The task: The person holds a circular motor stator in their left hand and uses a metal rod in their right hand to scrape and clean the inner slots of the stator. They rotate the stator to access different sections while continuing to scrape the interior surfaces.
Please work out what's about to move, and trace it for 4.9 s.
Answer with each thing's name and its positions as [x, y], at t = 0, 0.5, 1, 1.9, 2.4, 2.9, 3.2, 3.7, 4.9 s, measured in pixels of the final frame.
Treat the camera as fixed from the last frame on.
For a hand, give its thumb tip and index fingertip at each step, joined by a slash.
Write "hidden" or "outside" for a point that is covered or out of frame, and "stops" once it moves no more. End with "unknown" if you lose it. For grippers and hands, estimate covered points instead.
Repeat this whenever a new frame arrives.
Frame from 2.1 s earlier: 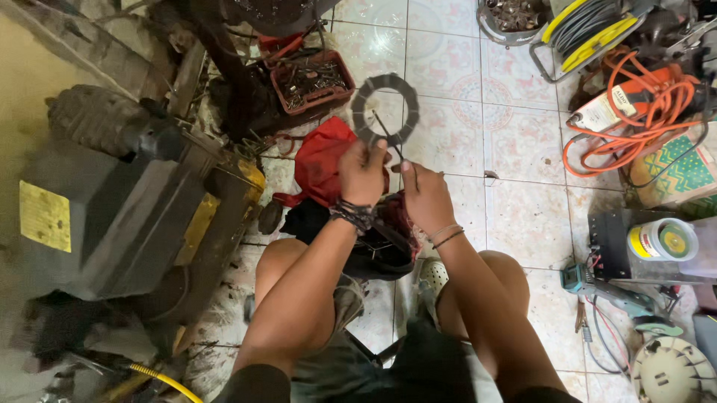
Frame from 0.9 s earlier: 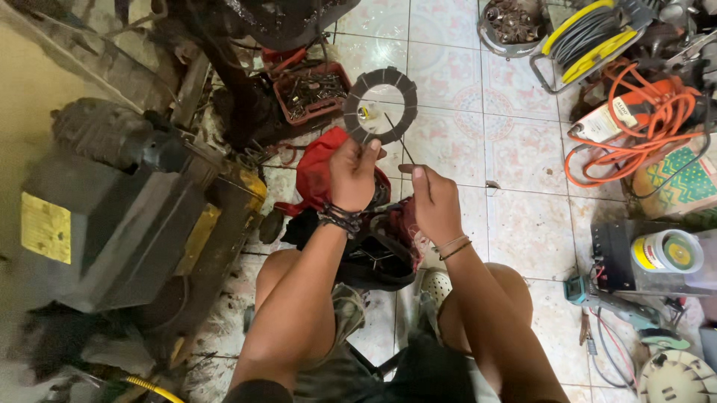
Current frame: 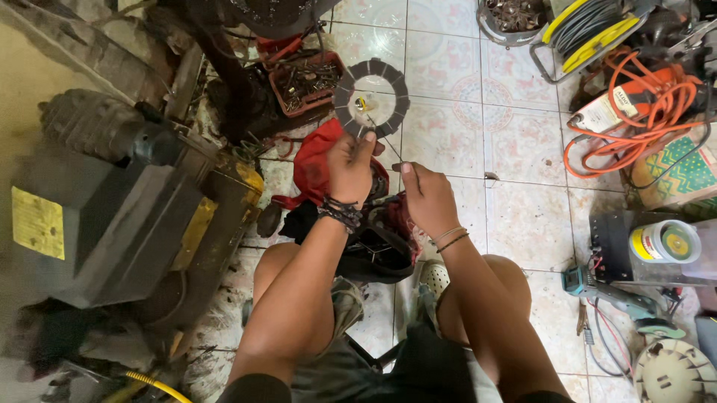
dark segmented stator ring: [371, 98] [375, 109] [331, 88] [379, 101] [382, 106] [387, 111] [392, 114] [337, 85] [363, 97]
thin metal hacksaw blade: [401, 160] [398, 162] [417, 159] [402, 161] [402, 161] [401, 159] [404, 157] [404, 157] [400, 162]
left hand: [369, 134]/[377, 147] [376, 142]/[378, 157] [326, 129]/[332, 141] [370, 139]/[378, 152] [376, 139]/[380, 152] [381, 144]/[387, 159] [383, 148]/[385, 160] [333, 127]/[339, 133] [369, 132]/[379, 146]
right hand: [407, 166]/[402, 177] [402, 167]/[400, 181] [420, 165]/[416, 180] [410, 167]/[403, 178] [408, 167]/[402, 180] [405, 163]/[398, 172] [408, 163]/[402, 169] [411, 164]/[399, 166] [405, 166]/[397, 180]

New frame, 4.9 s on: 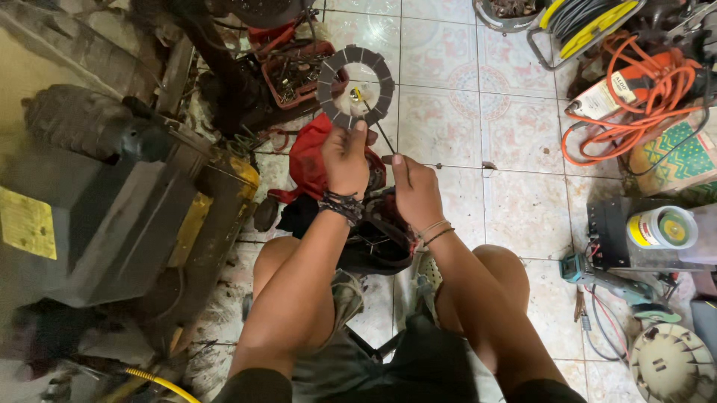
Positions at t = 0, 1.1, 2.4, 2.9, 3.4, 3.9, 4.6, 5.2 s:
dark segmented stator ring: [355, 86] [336, 79] [386, 110] [311, 78] [376, 90] [395, 103] [401, 119] [377, 121]
thin metal hacksaw blade: [394, 152] [395, 156] [397, 148] [394, 163] [406, 147] [435, 147] [441, 150] [428, 156]
left hand: [362, 123]/[373, 137] [338, 117]/[346, 124] [380, 143]/[380, 159] [315, 111]/[327, 125] [366, 122]/[372, 133] [395, 140]/[395, 156] [416, 156]/[408, 141] [401, 158]/[393, 142]
right hand: [399, 157]/[392, 171] [398, 162]/[394, 168] [403, 155]/[396, 164] [396, 166]/[398, 179] [415, 150]/[392, 147] [430, 138]/[413, 145] [436, 134]/[418, 141] [434, 133]/[412, 163]

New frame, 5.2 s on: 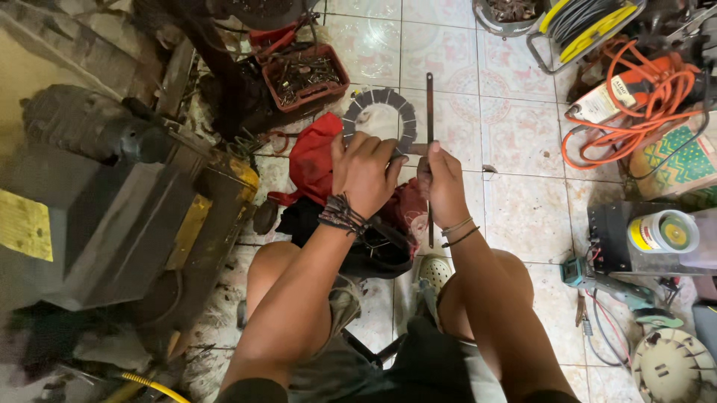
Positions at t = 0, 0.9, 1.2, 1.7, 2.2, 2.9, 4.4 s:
dark segmented stator ring: [379, 123] [380, 123] [377, 125] [371, 125] [371, 125] [367, 123] [356, 121]
thin metal hacksaw blade: [430, 159] [415, 152] [413, 151] [408, 150] [405, 153] [404, 155] [400, 158]
left hand: [403, 161]/[394, 145] [404, 157]/[395, 147] [403, 159]/[394, 147] [394, 148]/[393, 145] [397, 146]/[392, 147] [391, 145]/[387, 147] [380, 142]/[376, 146]
right hand: [436, 136]/[414, 165] [421, 153]/[406, 175] [420, 153]/[406, 177] [415, 148]/[406, 174] [414, 156]/[404, 171] [412, 156]/[407, 180] [407, 159]/[401, 174]

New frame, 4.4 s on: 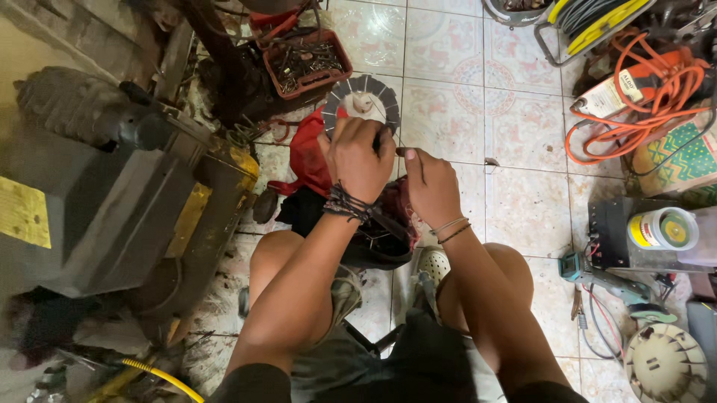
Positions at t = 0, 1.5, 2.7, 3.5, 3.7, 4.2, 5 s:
dark segmented stator ring: [361, 111] [372, 116] [371, 118] [367, 106] [371, 109] [370, 114] [394, 118]
thin metal hacksaw blade: [404, 150] [408, 146] [405, 144] [431, 139] [409, 143] [422, 143] [445, 150]
left hand: [384, 133]/[381, 137] [395, 139]/[391, 143] [395, 140]/[389, 144] [390, 129]/[384, 129] [394, 131]/[386, 133] [386, 132]/[388, 136] [408, 147]/[407, 146]
right hand: [412, 151]/[405, 166] [414, 149]/[408, 167] [409, 148]/[404, 165] [440, 149]/[417, 139] [416, 150]/[408, 151] [429, 148]/[412, 142] [437, 140]/[427, 146]

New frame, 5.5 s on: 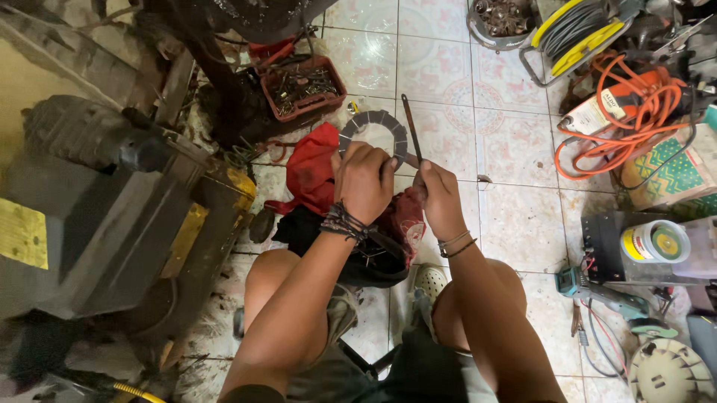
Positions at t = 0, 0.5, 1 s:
right hand: [426, 154]/[410, 181] [423, 160]/[415, 186] [415, 172]/[402, 179]

